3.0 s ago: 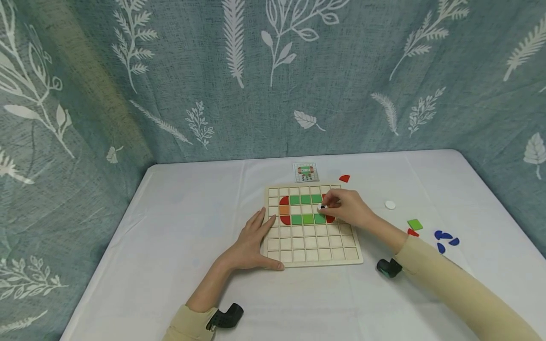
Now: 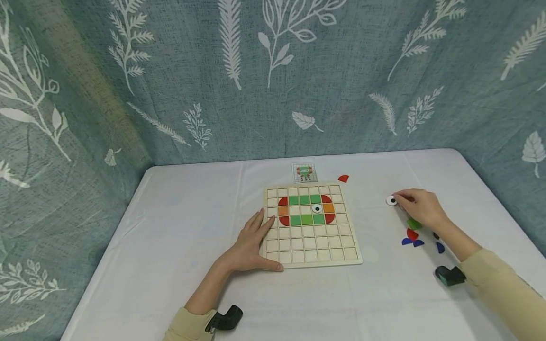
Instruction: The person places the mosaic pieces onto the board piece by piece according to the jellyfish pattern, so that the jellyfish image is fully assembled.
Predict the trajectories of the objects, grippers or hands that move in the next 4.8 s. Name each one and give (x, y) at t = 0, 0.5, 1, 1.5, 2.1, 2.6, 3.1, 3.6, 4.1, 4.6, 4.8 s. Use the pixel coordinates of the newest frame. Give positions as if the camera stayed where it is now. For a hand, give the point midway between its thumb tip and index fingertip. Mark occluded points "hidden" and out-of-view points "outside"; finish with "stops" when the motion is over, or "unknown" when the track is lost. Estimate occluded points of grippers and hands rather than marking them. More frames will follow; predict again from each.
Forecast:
white round eye piece: (392, 200) (393, 203) (382, 204) (341, 206) (304, 209) (296, 210) stops
right hand: (380, 195) (377, 201) (367, 202) (329, 203) (292, 210) (283, 211) (284, 208) (318, 201) (372, 208) (398, 221) (394, 220)

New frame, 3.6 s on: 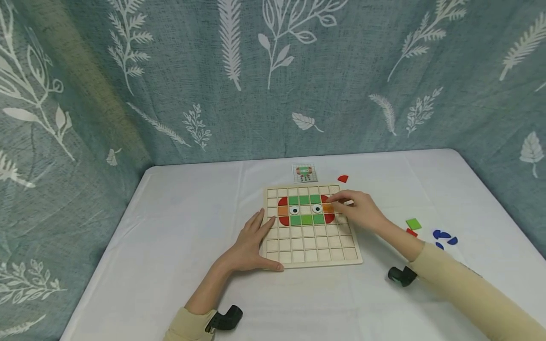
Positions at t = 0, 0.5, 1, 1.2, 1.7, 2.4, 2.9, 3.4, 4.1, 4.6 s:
light green square tile: (414, 224) (414, 224) (414, 224) (409, 223) (398, 218) (342, 222) (313, 232) stops
right hand: (318, 201) (371, 208) (397, 221) (393, 220) (383, 216) (331, 223) (301, 233) (297, 232) (350, 220) (386, 226)

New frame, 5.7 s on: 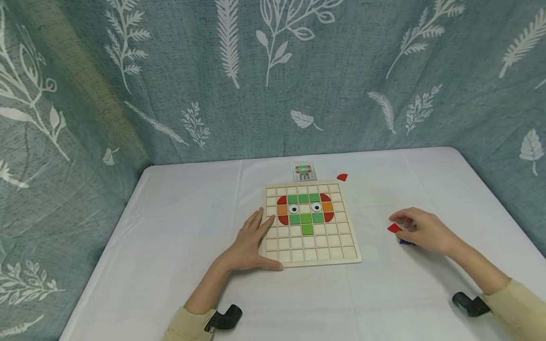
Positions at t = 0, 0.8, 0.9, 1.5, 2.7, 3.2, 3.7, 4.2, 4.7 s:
red quarter-circle tile: (394, 228) (381, 223) (380, 222) (368, 220) (319, 228) stops
right hand: (379, 225) (367, 220) (364, 220) (350, 218) (304, 228) (320, 200) (334, 178) stops

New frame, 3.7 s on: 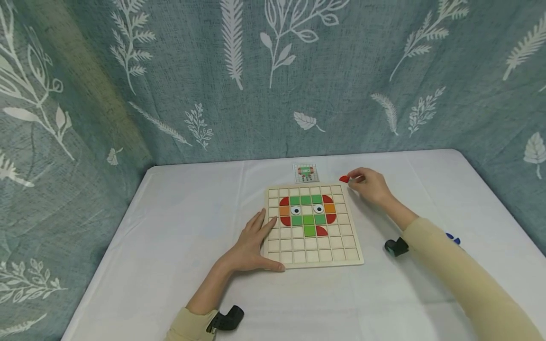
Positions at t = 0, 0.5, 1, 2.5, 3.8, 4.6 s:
red quarter-circle tile: (345, 179) (345, 178) (344, 178) (297, 233) stops
blue semicircle tile: (406, 244) (406, 244) (406, 244) (406, 244) (406, 244) (389, 236)
right hand: (336, 179) (334, 177) (332, 177) (286, 233) (381, 231) (372, 235)

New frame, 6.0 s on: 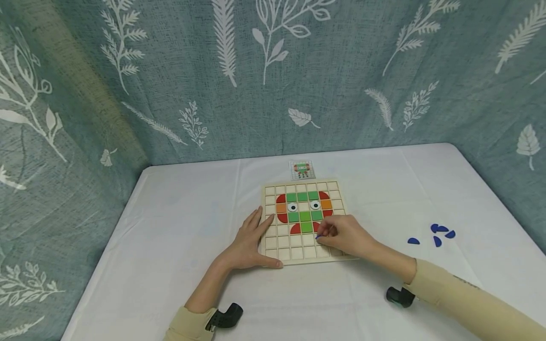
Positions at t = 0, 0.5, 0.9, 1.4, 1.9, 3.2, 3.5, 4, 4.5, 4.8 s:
blue semicircle tile: (414, 241) (414, 241) (414, 241) (414, 241) hidden (368, 237) (343, 240) (324, 249) stops
right hand: (306, 237) (306, 236) (308, 236) (336, 225) (383, 229) (353, 231) (330, 237) (313, 247) stops

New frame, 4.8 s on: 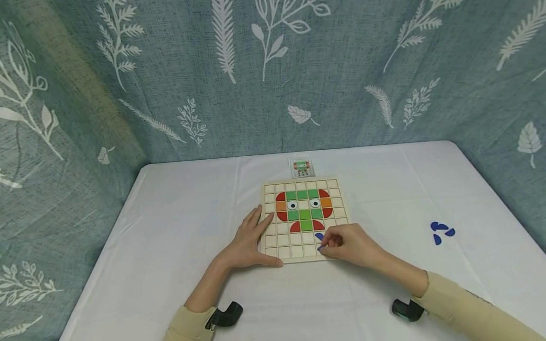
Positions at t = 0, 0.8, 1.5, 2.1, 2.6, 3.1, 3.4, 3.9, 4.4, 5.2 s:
blue semicircle tile: (443, 226) (443, 226) (442, 226) (441, 225) (428, 221) (423, 220) (401, 219) (344, 231) (314, 236) (310, 237)
blue semicircle tile: (434, 225) (434, 225) (434, 225) (434, 225) (421, 220) (416, 219) stops
right hand: (311, 247) (327, 235) (405, 220) (422, 224) (415, 222) (408, 221) (387, 217) (333, 228) (306, 233) (300, 234)

